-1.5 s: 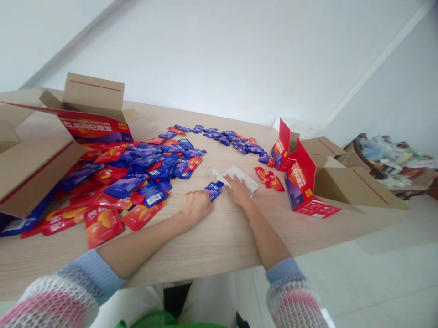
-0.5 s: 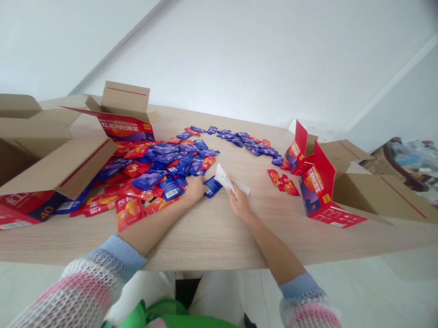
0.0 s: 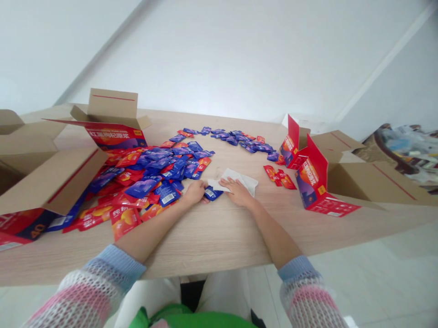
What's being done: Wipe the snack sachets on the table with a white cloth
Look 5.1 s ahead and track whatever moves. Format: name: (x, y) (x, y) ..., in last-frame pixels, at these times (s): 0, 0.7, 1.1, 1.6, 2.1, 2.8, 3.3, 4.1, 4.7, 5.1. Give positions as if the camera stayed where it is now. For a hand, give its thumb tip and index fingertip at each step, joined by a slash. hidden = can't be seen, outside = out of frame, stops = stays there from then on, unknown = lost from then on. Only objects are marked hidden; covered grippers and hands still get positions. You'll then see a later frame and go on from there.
white cloth: (237, 181) (232, 184) (252, 179) (245, 178) (249, 179) (231, 179) (245, 175) (247, 176) (231, 183) (249, 177)
blue snack sachet: (212, 193) (219, 188) (222, 185) (223, 183) (222, 182) (217, 188) (224, 189) (224, 189) (217, 192) (222, 187)
left hand: (204, 188)/(209, 189) (207, 194)/(206, 193) (216, 189)/(208, 193) (212, 190)/(215, 187) (215, 193)/(215, 195) (209, 194)/(216, 195) (209, 194)/(215, 196) (213, 196)/(213, 197) stops
right hand: (227, 192)/(219, 182) (223, 197)/(215, 184) (235, 183)/(233, 174) (234, 183)/(234, 170) (231, 180)/(232, 172) (221, 188)/(221, 176) (241, 181)/(240, 174) (234, 181)/(234, 173) (220, 194)/(215, 185) (235, 181)/(235, 173)

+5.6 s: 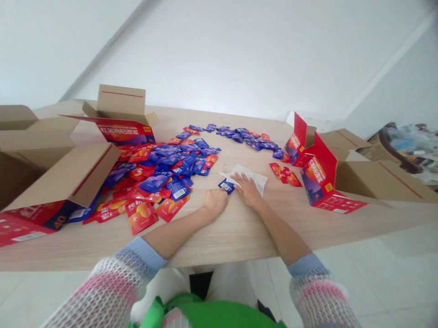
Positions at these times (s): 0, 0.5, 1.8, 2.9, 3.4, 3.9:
white cloth: (246, 178) (241, 178) (239, 181) (235, 182) (254, 171) (255, 175)
right hand: (235, 184)/(232, 175) (232, 185)/(228, 176) (237, 186)/(233, 183) (241, 180)/(236, 188) (251, 174)/(251, 177) (241, 180)/(239, 172)

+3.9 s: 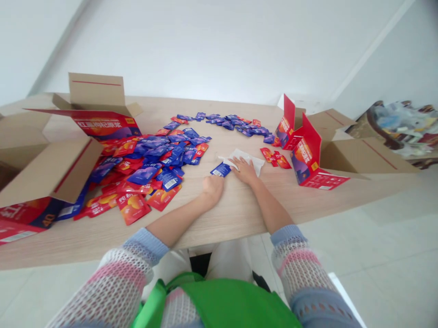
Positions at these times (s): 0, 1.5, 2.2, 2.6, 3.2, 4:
white cloth: (245, 161) hidden (251, 162) (264, 149) (245, 159) (237, 168)
small bunch of red snack sachets: (270, 156) (270, 156) (270, 156) (270, 156) (270, 156) (252, 156)
left hand: (219, 183)/(219, 187) (148, 147)/(151, 141) (136, 149)/(136, 146) (176, 157)/(179, 154) (216, 174)/(218, 174) (206, 167)/(206, 169)

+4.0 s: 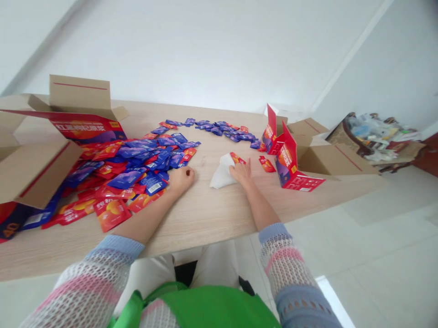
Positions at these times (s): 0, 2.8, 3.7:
small bunch of red snack sachets: (237, 160) (198, 181) (202, 177)
left hand: (193, 171)/(193, 173) (198, 185)/(184, 162) (200, 185)/(193, 168)
right hand: (232, 165)/(237, 171) (206, 187)/(197, 180) unknown

